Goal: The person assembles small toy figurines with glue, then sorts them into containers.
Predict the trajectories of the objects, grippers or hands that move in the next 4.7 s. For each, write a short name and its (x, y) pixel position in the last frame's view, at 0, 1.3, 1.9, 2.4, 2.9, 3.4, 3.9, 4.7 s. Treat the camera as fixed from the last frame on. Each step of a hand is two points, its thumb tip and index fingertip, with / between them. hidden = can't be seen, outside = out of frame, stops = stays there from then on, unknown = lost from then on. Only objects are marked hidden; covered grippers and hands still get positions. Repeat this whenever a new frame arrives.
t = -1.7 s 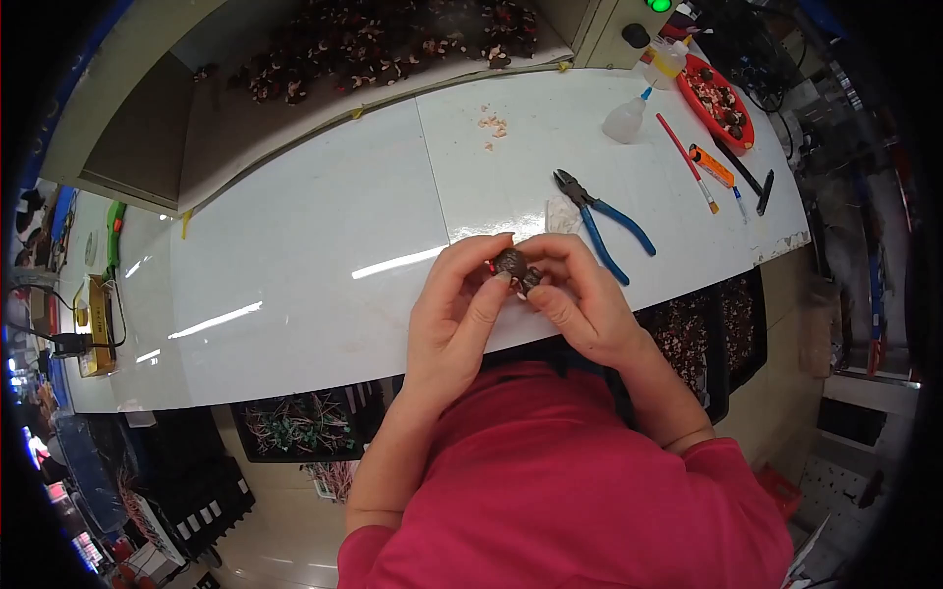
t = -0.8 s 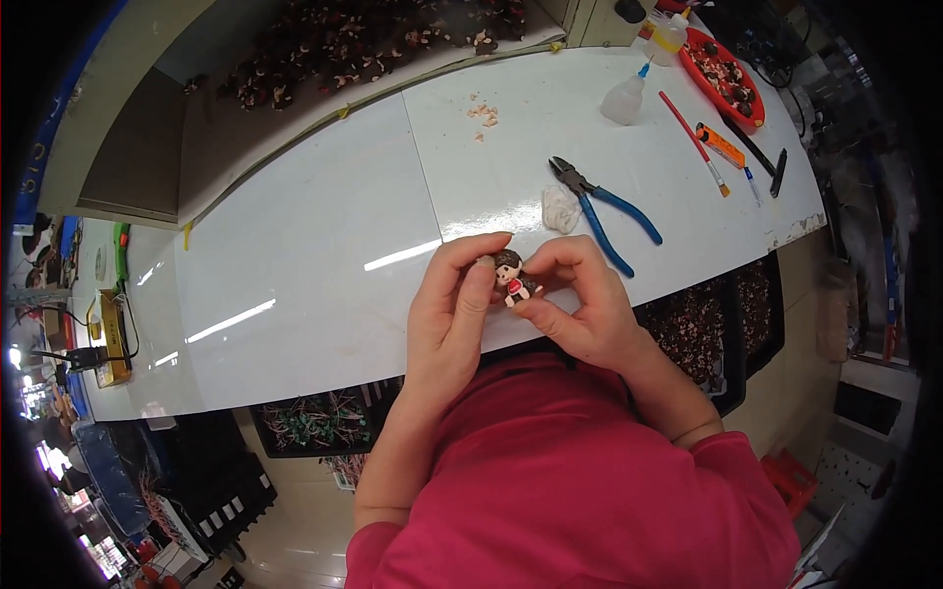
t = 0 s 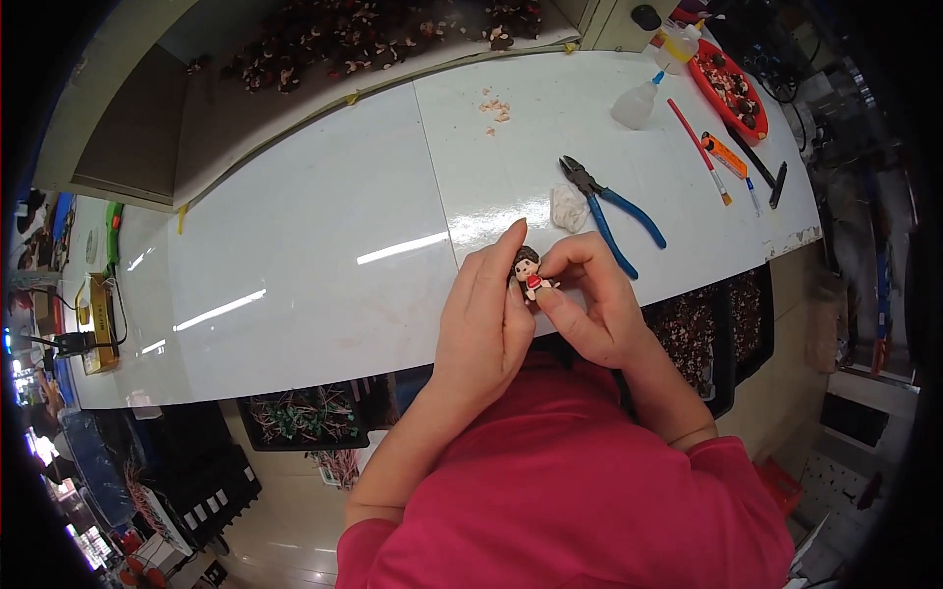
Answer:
small brown monkey figurine: (530, 275) (531, 289) (504, 297) (533, 295) (529, 308) (532, 305) (535, 306) (527, 309)
glue bottle with blue nozzle: (635, 105) (635, 105) (635, 105) (645, 103) (684, 276) (635, 299) (635, 304) (673, 160)
left hand: (513, 287)/(517, 224) (562, 314)/(536, 252) (529, 316)/(509, 265) (563, 314)/(541, 253) (559, 332)/(536, 264) (555, 333)/(537, 269) (563, 328)/(540, 267) (560, 330)/(538, 278)
right hand: (542, 299)/(546, 269) (570, 291)/(552, 278) (584, 290)/(581, 275) (645, 113)/(651, 85) (656, 315)/(672, 255) (623, 338)/(644, 281) (630, 334)/(656, 286) (664, 180)/(661, 152)

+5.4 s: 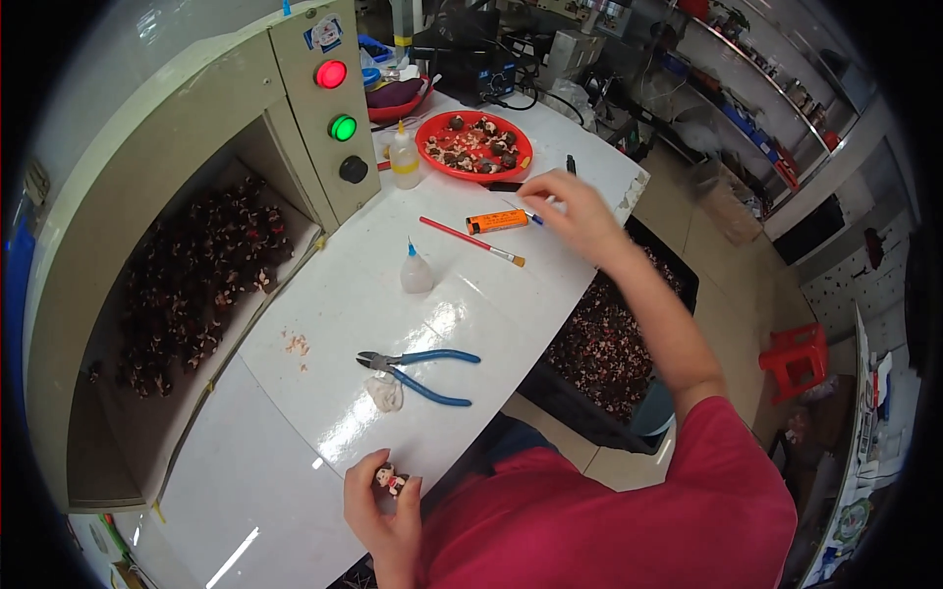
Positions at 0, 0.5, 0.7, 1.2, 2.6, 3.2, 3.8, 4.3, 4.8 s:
orange lighter: (497, 221) (490, 205) (492, 208) (459, 214) (445, 207) stops
right hand: (528, 207)/(523, 195) (508, 214)/(492, 200) (500, 222)/(485, 206) (441, 218)/(463, 219) (424, 215)/(435, 210) stops

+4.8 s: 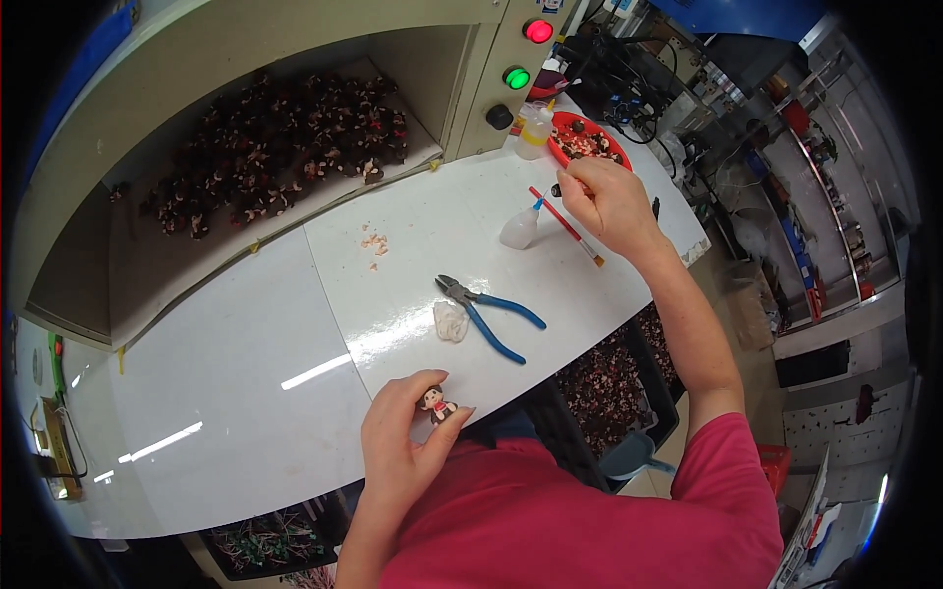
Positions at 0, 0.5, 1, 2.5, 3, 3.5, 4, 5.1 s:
small brown monkey figurine: (438, 403) (436, 404) (435, 404) (440, 411) (435, 406) (441, 402) (443, 398) (450, 389)
orange lighter: (570, 188) (569, 189) (585, 206) (591, 222) stops
right hand: (567, 182)/(572, 184) (564, 183)/(570, 186) (576, 199)/(578, 189) (539, 346)/(545, 322) (460, 433)/(458, 392) (453, 433)/(454, 387) (451, 420)/(451, 384) (452, 409)/(460, 372)

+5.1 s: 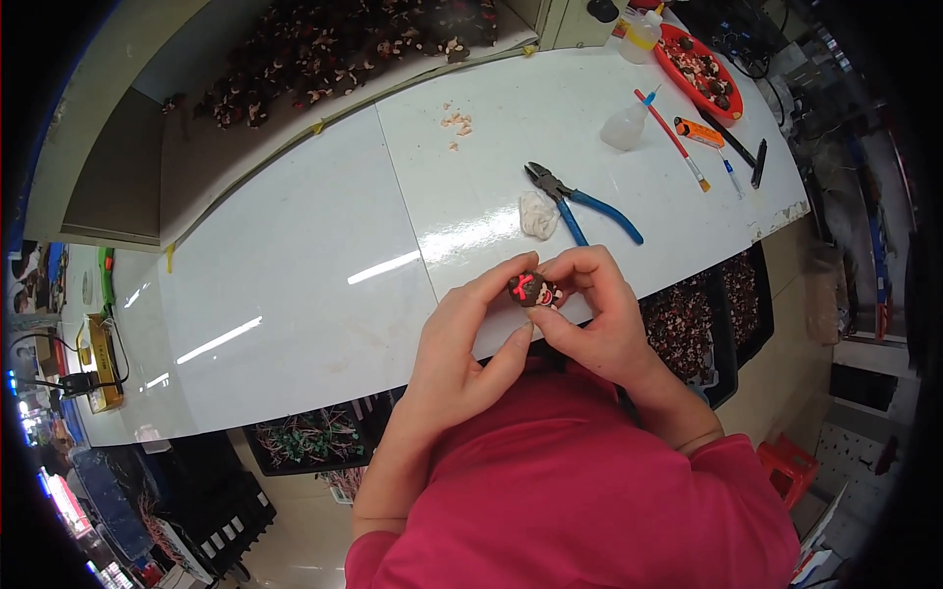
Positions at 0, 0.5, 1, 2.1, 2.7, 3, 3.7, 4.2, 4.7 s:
small brown monkey figurine: (533, 290) (581, 300) hidden hidden hidden hidden hidden hidden hidden
small brown monkey figurine: hidden hidden hidden (356, 162) (526, 282) (529, 283) (536, 294) (541, 298) (543, 300)
blue-handled cutting pliers: (569, 202) (569, 202) (569, 202) (575, 173) (600, 172) stops
left hand: (525, 330)/(522, 261) (514, 308)/(511, 249) (408, 296)/(401, 242) (359, 166)/(349, 127) (499, 284)/(512, 248) (502, 288)/(512, 252) (510, 289)/(527, 257) (526, 314)/(527, 258) (527, 315)/(532, 261)
right hand: (532, 316)/(548, 271) (586, 329)/(593, 288) (722, 271)/(726, 255) (567, 238)/(564, 222) (536, 315)/(557, 280) (540, 316)/(558, 277) (537, 333)/(554, 292) (543, 331)/(554, 295) (544, 333)/(554, 295)

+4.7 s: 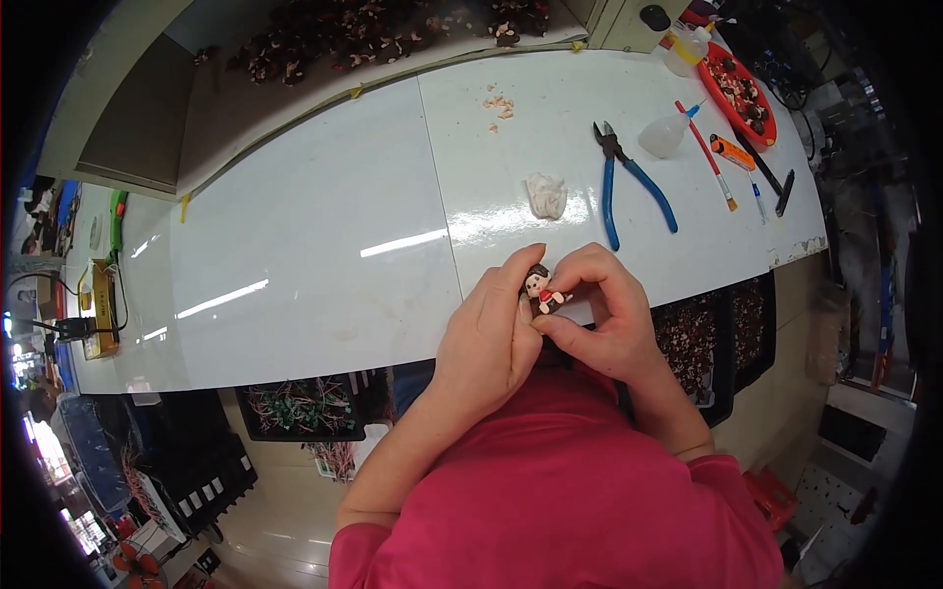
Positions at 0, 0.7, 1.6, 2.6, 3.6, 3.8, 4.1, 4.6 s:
small brown monkey figurine: (542, 290) (535, 286) (525, 298) (513, 308) (508, 312) stops
glue bottle with blue nozzle: (665, 135) (665, 135) (665, 135) (661, 134) (628, 297) stops
left hand: (524, 304)/(535, 246) (519, 296)/(521, 232) (539, 320)/(511, 231) (525, 342)/(509, 260) (524, 349)/(512, 266) (524, 350)/(512, 266) (521, 350)/(512, 261) (517, 346)/(513, 260)
right hand: (541, 326)/(555, 285) (537, 319)/(559, 283) (541, 313)/(522, 265) (655, 138)/(683, 109) (598, 342)/(629, 282) (597, 340)/(627, 280) (596, 338)/(630, 281) (597, 341)/(634, 286)

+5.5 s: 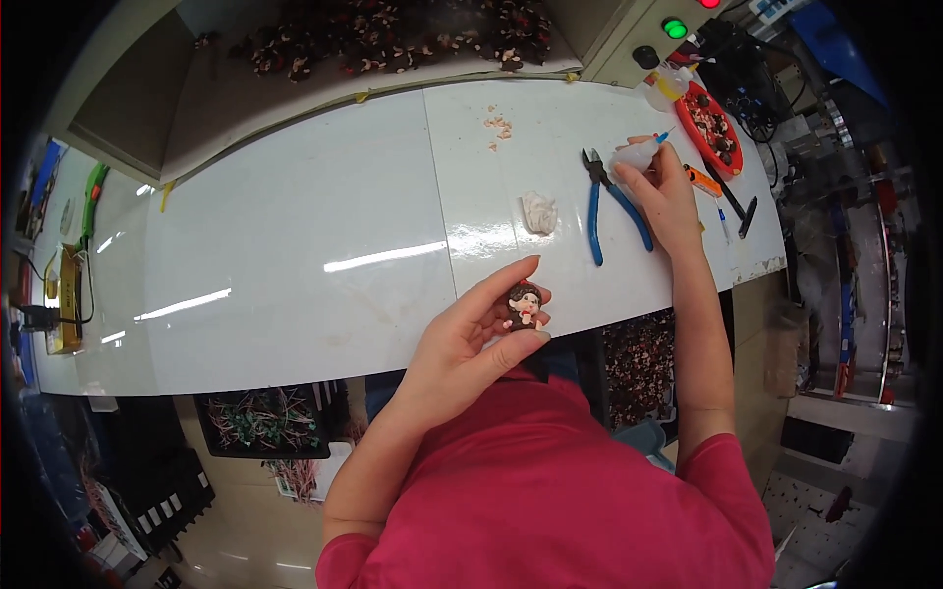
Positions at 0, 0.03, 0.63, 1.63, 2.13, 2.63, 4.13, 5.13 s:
small brown monkey figurine: (523, 306) (522, 306) (543, 304) (550, 313) (541, 314) (555, 298) (544, 297) (538, 303)
left hand: (536, 337)/(529, 261) (535, 337)/(528, 260) (549, 324)/(510, 232) (559, 332)/(540, 248) (550, 332)/(533, 260) (568, 332)/(548, 270) (555, 317)/(541, 259) (551, 318)/(534, 256)
right hand: (622, 170)/(631, 145) (622, 171)/(634, 144) (535, 320)/(536, 267) (540, 321)/(541, 285) (535, 327)/(535, 292) (547, 312)/(542, 277) (532, 308)/(527, 277) (529, 312)/(524, 283)

